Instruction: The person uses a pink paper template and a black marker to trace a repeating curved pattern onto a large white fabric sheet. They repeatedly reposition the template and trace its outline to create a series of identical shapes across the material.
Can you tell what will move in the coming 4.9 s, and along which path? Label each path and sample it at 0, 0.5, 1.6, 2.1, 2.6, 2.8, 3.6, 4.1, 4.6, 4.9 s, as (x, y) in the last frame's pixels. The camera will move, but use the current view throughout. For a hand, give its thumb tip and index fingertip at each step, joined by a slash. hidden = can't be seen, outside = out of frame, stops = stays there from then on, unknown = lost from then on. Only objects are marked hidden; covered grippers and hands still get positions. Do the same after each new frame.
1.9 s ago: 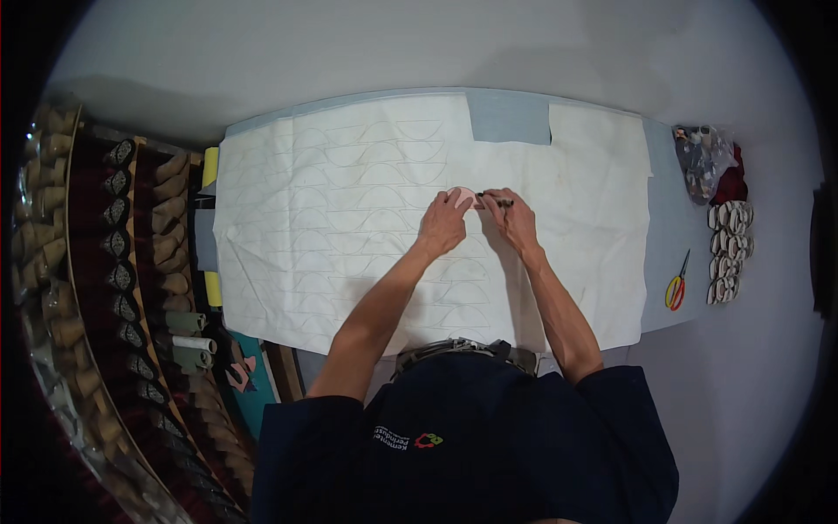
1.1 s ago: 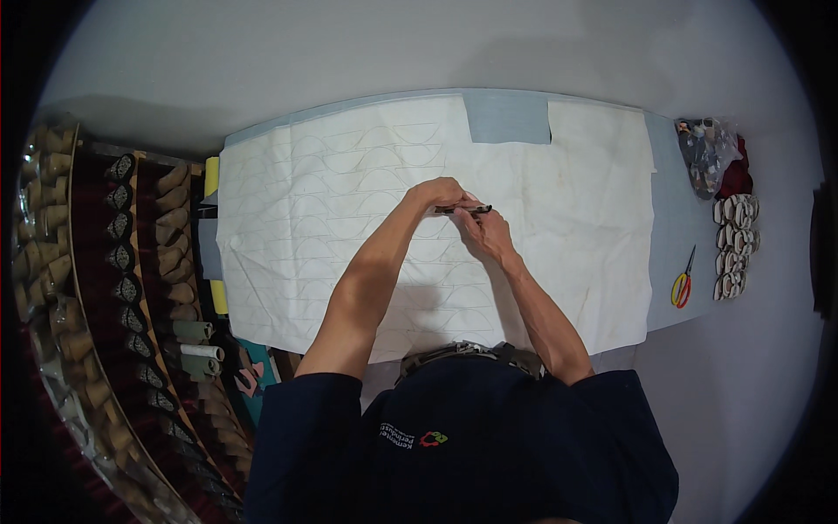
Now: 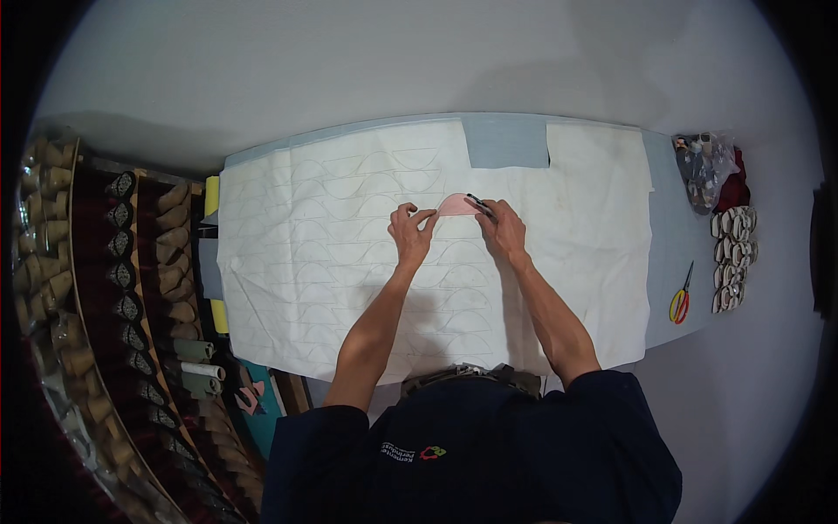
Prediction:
pink paper template: (457, 206) (456, 205) (455, 207) (455, 214) (454, 206) (458, 205) (458, 207) (465, 205) (454, 203) (455, 182)
black marker: (479, 206) (481, 208) (469, 186) (455, 191) (473, 185) (494, 201) (466, 214) (513, 201) (482, 208) (482, 181)
left hand: (437, 218)/(433, 213) (436, 219)/(433, 212) (475, 240)/(467, 211) (481, 239)/(468, 215) (473, 237)/(470, 216) (461, 232)/(473, 209) (463, 207)/(458, 215) (452, 207)/(470, 207) (446, 233)/(443, 211) (444, 214)/(442, 193)
right hand: (479, 215)/(484, 203) (479, 214)/(483, 206) (463, 183)/(462, 190) (445, 194)/(449, 200) (465, 188)/(466, 188) (486, 201)/(486, 200) (458, 215)/(456, 215) (506, 200)/(505, 206) (477, 212)/(482, 207) (476, 188)/(485, 184)

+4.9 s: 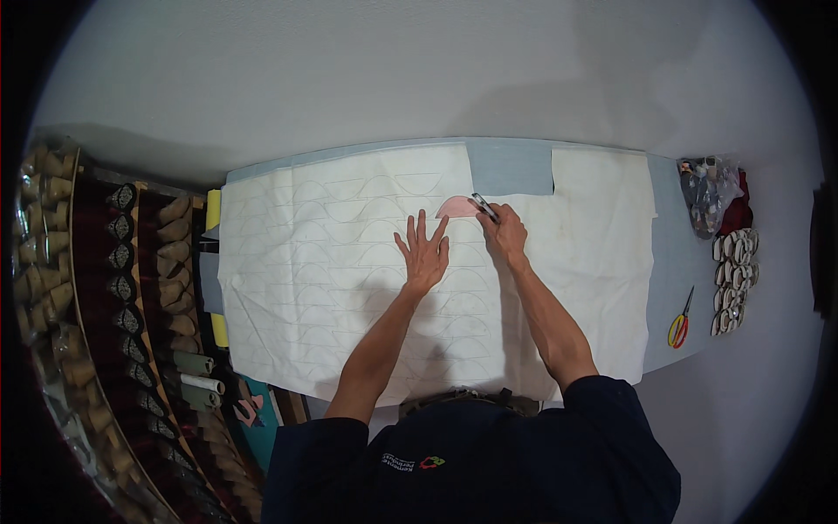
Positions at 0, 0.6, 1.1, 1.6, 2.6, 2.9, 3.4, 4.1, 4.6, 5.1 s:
pink paper template: (457, 207) (454, 207) (455, 207) (444, 215) (441, 211) (451, 209) (462, 204) (462, 207) (464, 299) (416, 382)
black marker: (484, 207) (484, 209) (485, 209) (473, 183) (469, 189) (495, 215) (466, 218) (522, 209) (539, 317) (542, 352)
left hand: (446, 240)/(444, 218) (445, 240)/(443, 218) (446, 240)/(446, 216) (462, 245)/(460, 215) (465, 245)/(463, 219) (462, 240)/(466, 212) (458, 210)/(459, 217) (453, 212)/(465, 211) (464, 288)/(463, 262) (427, 339)/(416, 317)
right hand: (478, 214)/(487, 210) (477, 215)/(486, 211) (480, 215)/(487, 212) (467, 181)/(465, 188) (461, 191)/(463, 191) (486, 212)/(487, 211) (460, 217)/(459, 216) (515, 208)/(513, 213) (535, 324)/(546, 312) (524, 361)/(551, 338)

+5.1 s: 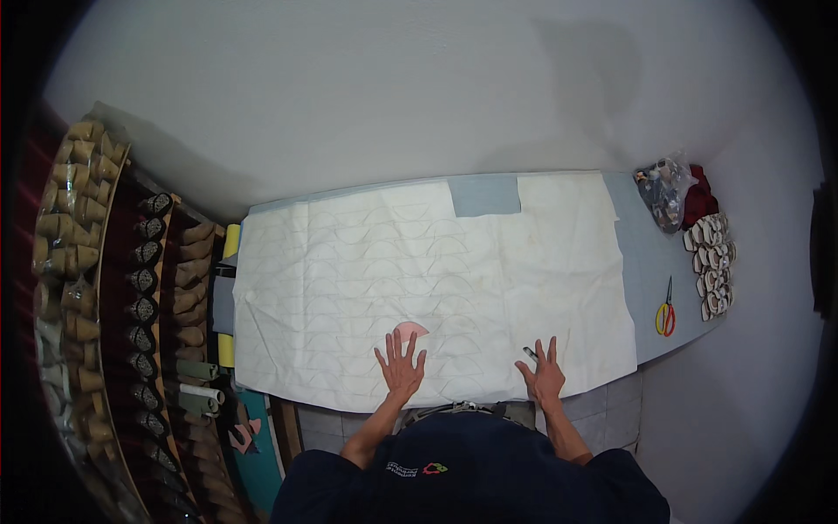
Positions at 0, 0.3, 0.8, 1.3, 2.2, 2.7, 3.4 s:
pink paper template: (410, 331) (410, 328) (410, 323) (459, 341) (500, 371) (498, 324) (498, 324)
black marker: (533, 355) (529, 333) (530, 316) (505, 309) (555, 263) (547, 248) (469, 312)
right hand: (516, 365)/(540, 342) (513, 345)/(536, 319) (520, 331)/(536, 306) (506, 325)/(509, 297) (554, 279)/(562, 257) (549, 255)/(550, 251) (473, 321)/(475, 303)

